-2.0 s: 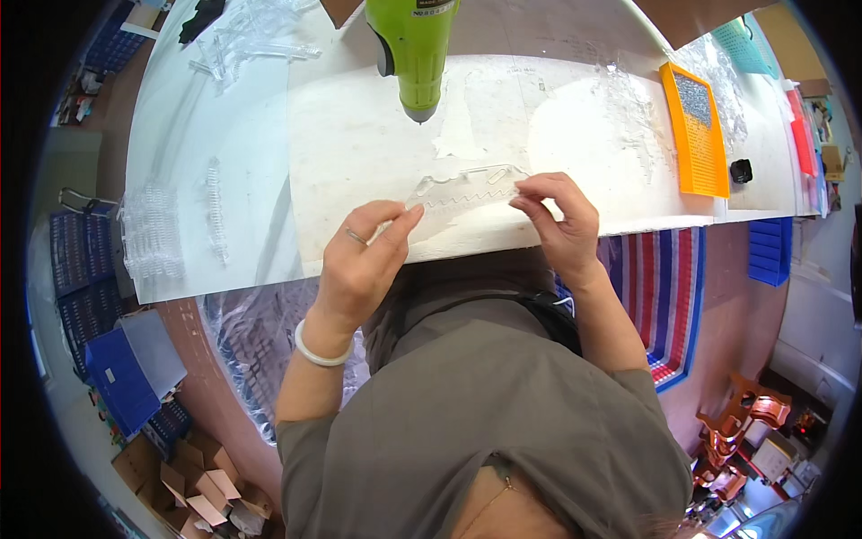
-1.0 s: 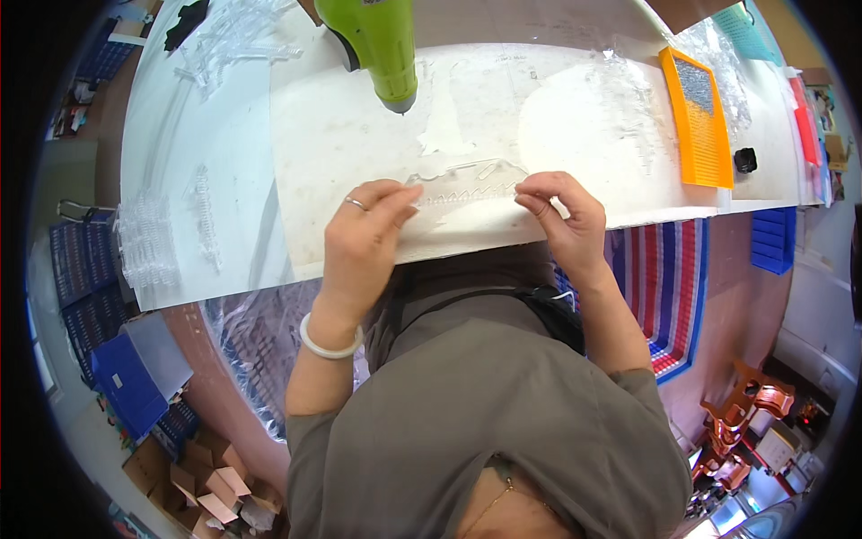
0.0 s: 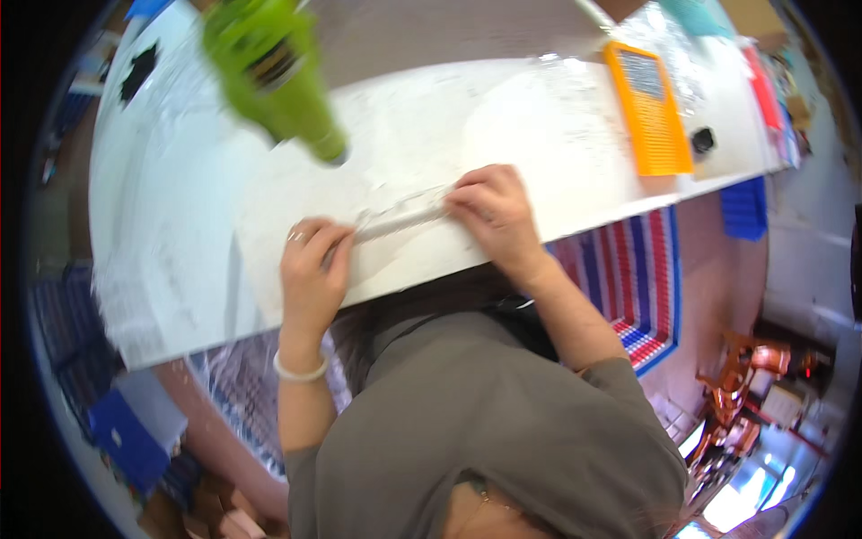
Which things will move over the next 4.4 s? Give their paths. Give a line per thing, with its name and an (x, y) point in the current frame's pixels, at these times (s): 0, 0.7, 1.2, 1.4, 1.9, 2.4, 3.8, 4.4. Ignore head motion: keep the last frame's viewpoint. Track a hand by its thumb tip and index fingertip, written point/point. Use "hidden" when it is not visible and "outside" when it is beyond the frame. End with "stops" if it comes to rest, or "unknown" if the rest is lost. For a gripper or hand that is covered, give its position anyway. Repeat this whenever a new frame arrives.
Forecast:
clear serrated plastic plate: hidden (561, 90) (536, 99) (510, 167) (427, 256) (405, 204) stops
left hand: (342, 242)/(343, 234) (337, 255)/(334, 243) (386, 253)/(387, 243) (369, 247)/(390, 233) (368, 271)/(370, 242) (348, 210)/(352, 197) (353, 218)/(355, 206) (354, 218)/(355, 205)
right hand: (451, 208)/(454, 200) (562, 135)/(571, 114) (578, 146)/(568, 131) (551, 185)/(544, 171) (481, 230)/(471, 219) (452, 186)/(453, 184) (446, 180)/(454, 181) (455, 171)/(459, 176)

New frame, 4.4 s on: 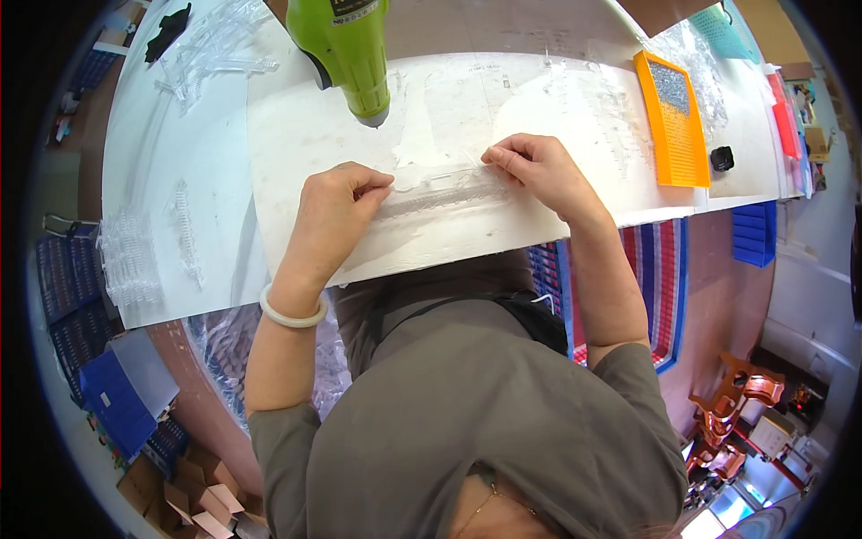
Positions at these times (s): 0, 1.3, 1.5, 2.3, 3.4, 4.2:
clear serrated plastic plate: (442, 191) (442, 191) (442, 191) (443, 195) (436, 228) (432, 237)
clear ribbed plastic strip: (442, 201) (442, 201) (442, 201) (442, 203) (436, 230) (433, 239)
clear serrated plastic plate: (439, 183) (435, 182) (434, 183) (443, 184) (435, 225) (431, 234)
left hand: (381, 190)/(383, 178) (382, 193)/(389, 182) (378, 195)/(387, 184) (405, 190)/(406, 182) (409, 231)/(414, 211) (413, 247)/(407, 221)
right hand: (485, 157)/(488, 163) (482, 165)/(489, 170) (479, 166)/(486, 169) (479, 168)/(486, 167) (466, 230)/(463, 207) (455, 247)/(451, 229)

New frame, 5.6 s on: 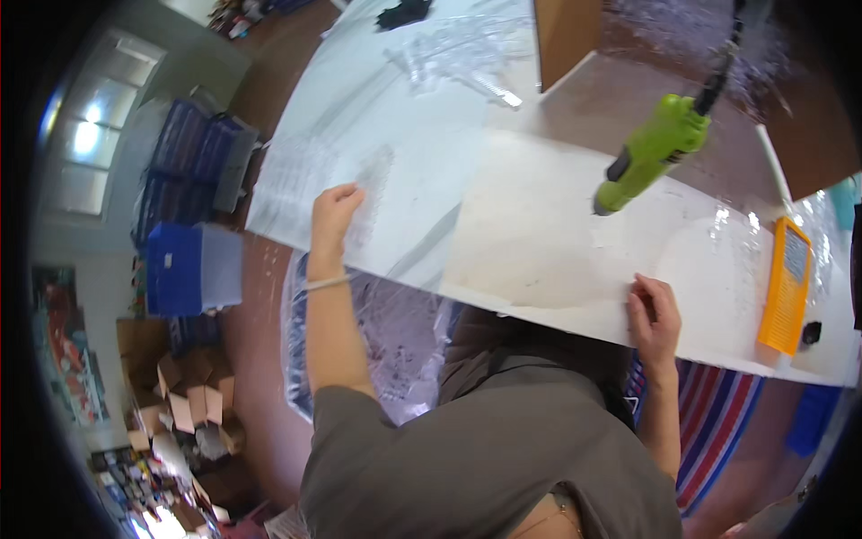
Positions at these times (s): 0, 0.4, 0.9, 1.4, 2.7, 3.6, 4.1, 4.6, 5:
clear serrated plastic plate: hidden hidden hidden (681, 197) (607, 278) (587, 277) stops
clear ribbed plastic strip: hidden hidden hidden hidden hidden (482, 91) (493, 129) (517, 156) (548, 301)
clear serrated plastic plate: hidden hidden hidden (672, 207) (630, 217) stops
left hand: (362, 192)/(358, 187) (452, 214)/(449, 194) (546, 268)/(553, 253) (546, 264)/(552, 250) (557, 268)/(575, 256) (502, 135)/(518, 123) (486, 178)/(482, 170) (486, 201)/(482, 189) (489, 307)/(497, 297)
right hand: (637, 298)/(641, 279) (651, 262)/(651, 247) (665, 126)/(675, 114) (701, 190)/(701, 183) (635, 292)/(645, 279) (641, 292)/(648, 278) (641, 291)/(647, 275) (645, 296)/(653, 279) (615, 298)/(629, 275)

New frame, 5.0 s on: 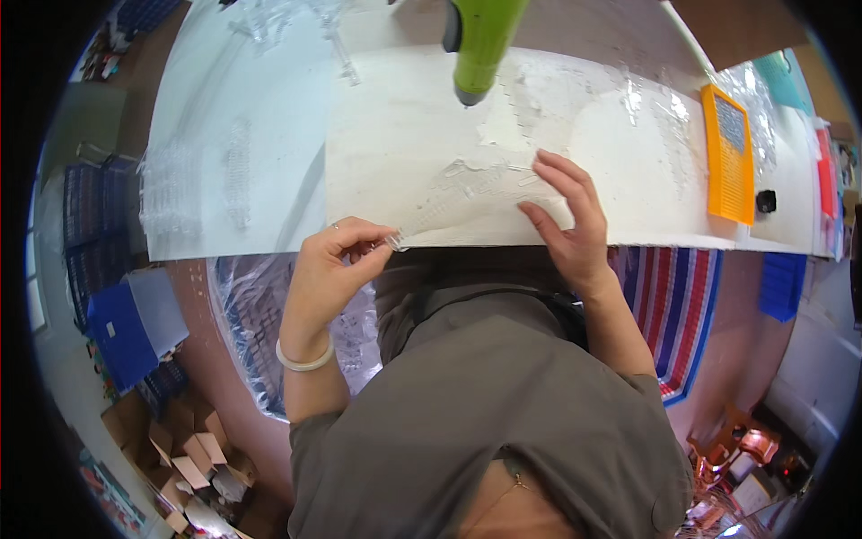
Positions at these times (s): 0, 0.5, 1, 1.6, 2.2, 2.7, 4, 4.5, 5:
clear serrated plastic plate: (478, 185) (478, 185) (498, 180) (506, 188) (506, 187) (509, 190) (528, 188) (517, 190) (517, 190)
clear ribbed plastic strip: (451, 222) (503, 205) (498, 187) (506, 198) (506, 199) (509, 200) (529, 198) (517, 198) (517, 198)
clear serrated plastic plate: hidden hidden hidden hidden hidden hidden (674, 136) (544, 266) (514, 185)
left hand: (386, 249)/(392, 235) (430, 210)/(436, 197) (433, 181)/(435, 170) (440, 196)/(444, 187) (440, 193)/(441, 182) (446, 203)/(445, 194) (466, 217)/(476, 197) (497, 278)/(506, 273) (459, 189)/(468, 176)
right hand: (529, 199)/(537, 169) (562, 208)/(568, 195) (556, 191)/(559, 183) (564, 201)/(566, 193) (560, 208)/(566, 203) (565, 201)/(570, 197) (671, 159)/(663, 155) (573, 244)/(551, 240) (567, 186)/(562, 182)

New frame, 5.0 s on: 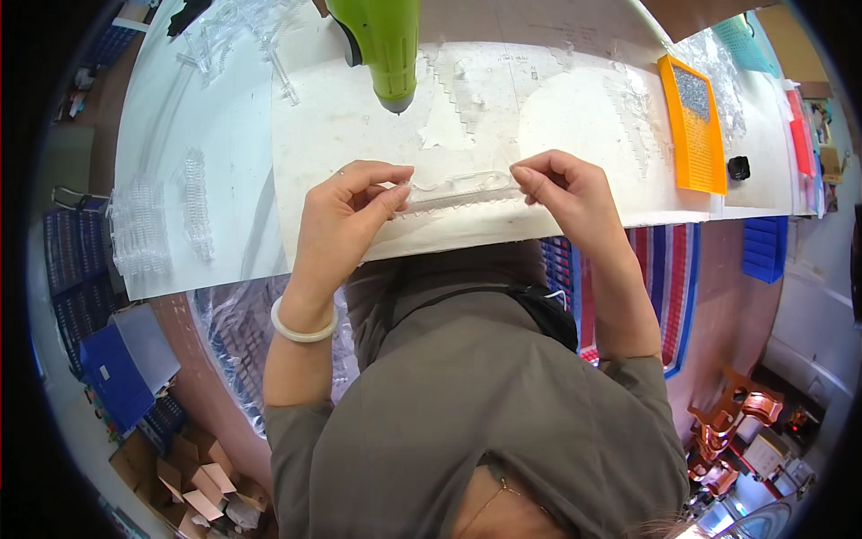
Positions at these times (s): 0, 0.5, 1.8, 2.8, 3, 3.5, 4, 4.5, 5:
clear serrated plastic plate: (461, 193) (461, 193) (464, 192) (459, 193) (454, 202) (460, 213) (468, 217) (466, 220) (458, 220)
clear ribbed plastic strip: (462, 201) (462, 201) (464, 197) (459, 198) (454, 208) (460, 216) (468, 218) (466, 221) (458, 221)
clear serrated plastic plate: (461, 185) (456, 185) (457, 183) (458, 184) (454, 194) (461, 208) (467, 213) (466, 217) (459, 216)
left hand: (403, 197)/(411, 182) (403, 195)/(411, 182) (408, 203)/(409, 183) (413, 210)/(413, 182) (413, 214)/(411, 185) (433, 222)/(429, 196) (445, 225)/(441, 208) (453, 222)/(457, 205) (438, 236)/(433, 208)
right hand: (517, 177)/(512, 174) (507, 171)/(509, 167) (503, 169)/(509, 167) (499, 179)/(506, 169) (503, 192)/(508, 174) (515, 213)/(503, 191) (505, 222)/(493, 200) (489, 223)/(486, 203) (489, 223)/(489, 201)

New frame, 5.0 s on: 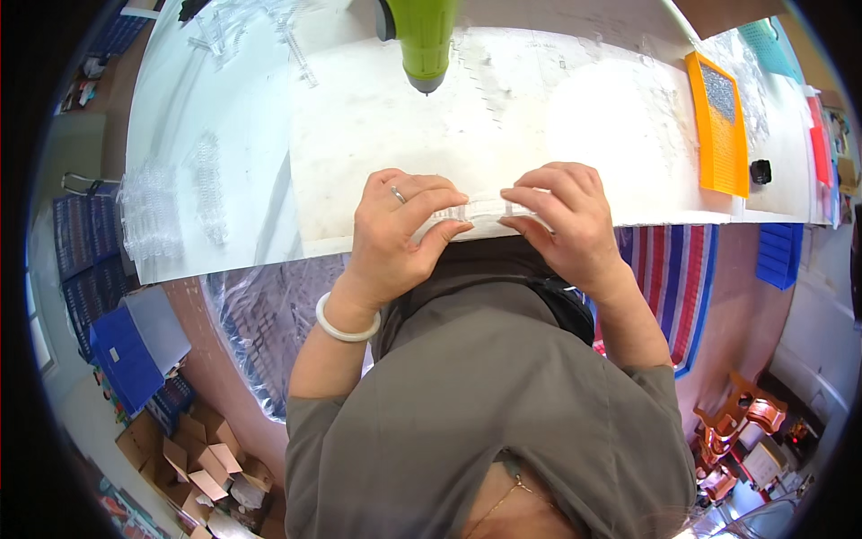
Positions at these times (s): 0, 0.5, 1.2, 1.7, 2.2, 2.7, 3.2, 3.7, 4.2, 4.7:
clear serrated plastic plate: (485, 210) (475, 196) (504, 230) (513, 235) (502, 224) (460, 216) (208, 184) (191, 191) stops
clear ribbed plastic strip: (485, 212) (475, 197) (504, 230) (513, 235) (502, 224) (460, 216) (208, 184) (191, 191) stops
clear serrated plastic plate: (485, 206) (475, 192) (516, 240) (526, 244) (502, 224) (460, 216) (208, 184) (191, 191) stops
clear serrated plastic plate: (482, 84) (482, 84) (482, 84) (482, 84) (482, 84) (482, 84) (482, 84) (482, 84) (482, 155) (466, 178)
left hand: (462, 225)/(458, 197) (446, 199)/(438, 198) (442, 208)/(465, 198) (426, 207)/(436, 198) (484, 239)/(506, 197) (430, 213)/(430, 195) (196, 176)/(198, 176) (226, 167)/(223, 162) (464, 174)/(463, 145) (367, 82)/(334, 62)
right hand: (514, 214)/(515, 192) (514, 208)/(520, 191) (523, 233)/(521, 217) (521, 237)/(520, 222) (508, 237)/(513, 201) (506, 214)/(502, 175) (541, 185)/(536, 163) (533, 136)/(532, 120) (490, 164)/(499, 162) (531, 159)/(528, 149)

